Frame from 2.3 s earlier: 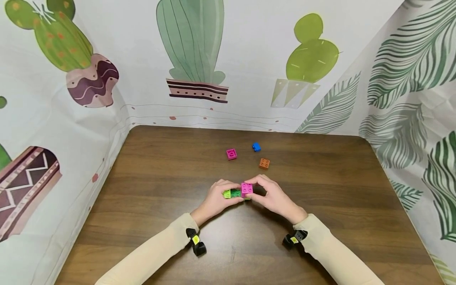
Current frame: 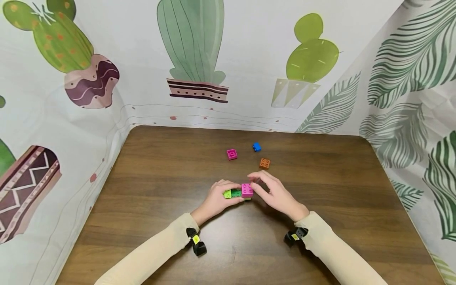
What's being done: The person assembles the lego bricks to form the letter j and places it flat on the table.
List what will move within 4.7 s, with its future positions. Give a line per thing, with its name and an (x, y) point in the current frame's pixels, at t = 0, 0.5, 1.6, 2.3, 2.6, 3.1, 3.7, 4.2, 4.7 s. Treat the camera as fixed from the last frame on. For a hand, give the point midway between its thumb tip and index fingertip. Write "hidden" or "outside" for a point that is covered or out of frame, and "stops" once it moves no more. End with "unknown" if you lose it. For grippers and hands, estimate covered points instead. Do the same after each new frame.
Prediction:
pink square lego brick: (232, 154) (232, 154) (232, 155) (236, 157) (239, 158) (244, 158) (250, 163) (257, 169) (255, 173)
right hand: (250, 182) (249, 166) (232, 156) (234, 158) (236, 159) (241, 158) (248, 165) (254, 173) (257, 176)

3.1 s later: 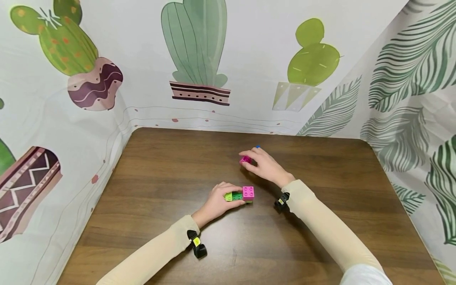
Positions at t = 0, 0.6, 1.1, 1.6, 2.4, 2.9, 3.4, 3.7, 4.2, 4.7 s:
pink square lego brick: (245, 160) (252, 165) (258, 171) (257, 175) (252, 184) (250, 187) stops
right hand: (242, 160) (249, 167) (255, 175) (259, 178) (251, 185) (250, 188) (249, 191) stops

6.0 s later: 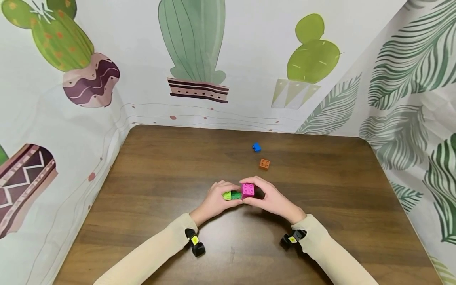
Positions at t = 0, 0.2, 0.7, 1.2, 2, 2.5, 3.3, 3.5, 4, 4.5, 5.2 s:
orange square lego brick: (264, 164) (264, 164) (264, 164) (264, 164) (264, 164) (264, 164) (264, 163) (264, 164) (264, 164) (263, 170) (261, 174)
right hand: (244, 193) (243, 192) (243, 192) (243, 191) (259, 180) (270, 166) (268, 165) (267, 165) (267, 167) (266, 171) (263, 176)

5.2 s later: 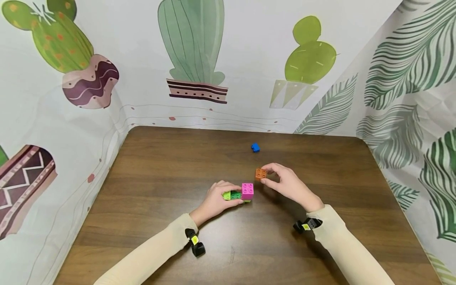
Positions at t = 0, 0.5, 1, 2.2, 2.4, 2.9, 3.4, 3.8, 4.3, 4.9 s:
orange square lego brick: (261, 173) (254, 176) (250, 183) stops
right hand: (263, 176) (256, 178) (251, 186) (248, 189) stops

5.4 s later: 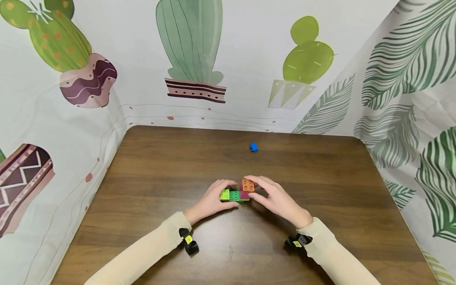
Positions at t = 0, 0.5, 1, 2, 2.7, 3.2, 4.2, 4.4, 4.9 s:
pink square lego brick: (245, 193) (246, 193) (248, 191) (249, 176) stops
orange square lego brick: (248, 185) (249, 184) (251, 183) (251, 167) stops
left hand: (239, 196) (231, 196) (232, 196) (233, 192) (234, 190) (235, 192) (234, 192) (235, 192) (232, 186)
right hand: (248, 188) (249, 187) (254, 187) (253, 170) (252, 167) (251, 167) (257, 159) (258, 151) (257, 147)

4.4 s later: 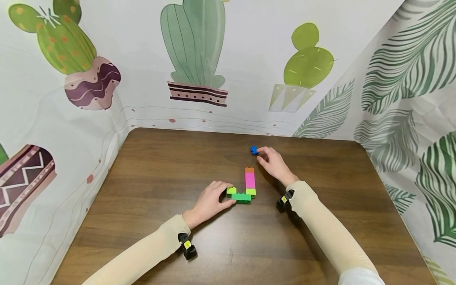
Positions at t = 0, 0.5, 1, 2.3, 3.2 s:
small blue lego brick: (254, 150) (255, 151) (256, 153) (251, 162) (249, 163)
left hand: (235, 195) (233, 189) (230, 186) stops
right hand: (258, 154) (258, 150) (260, 152) (253, 163) (253, 164)

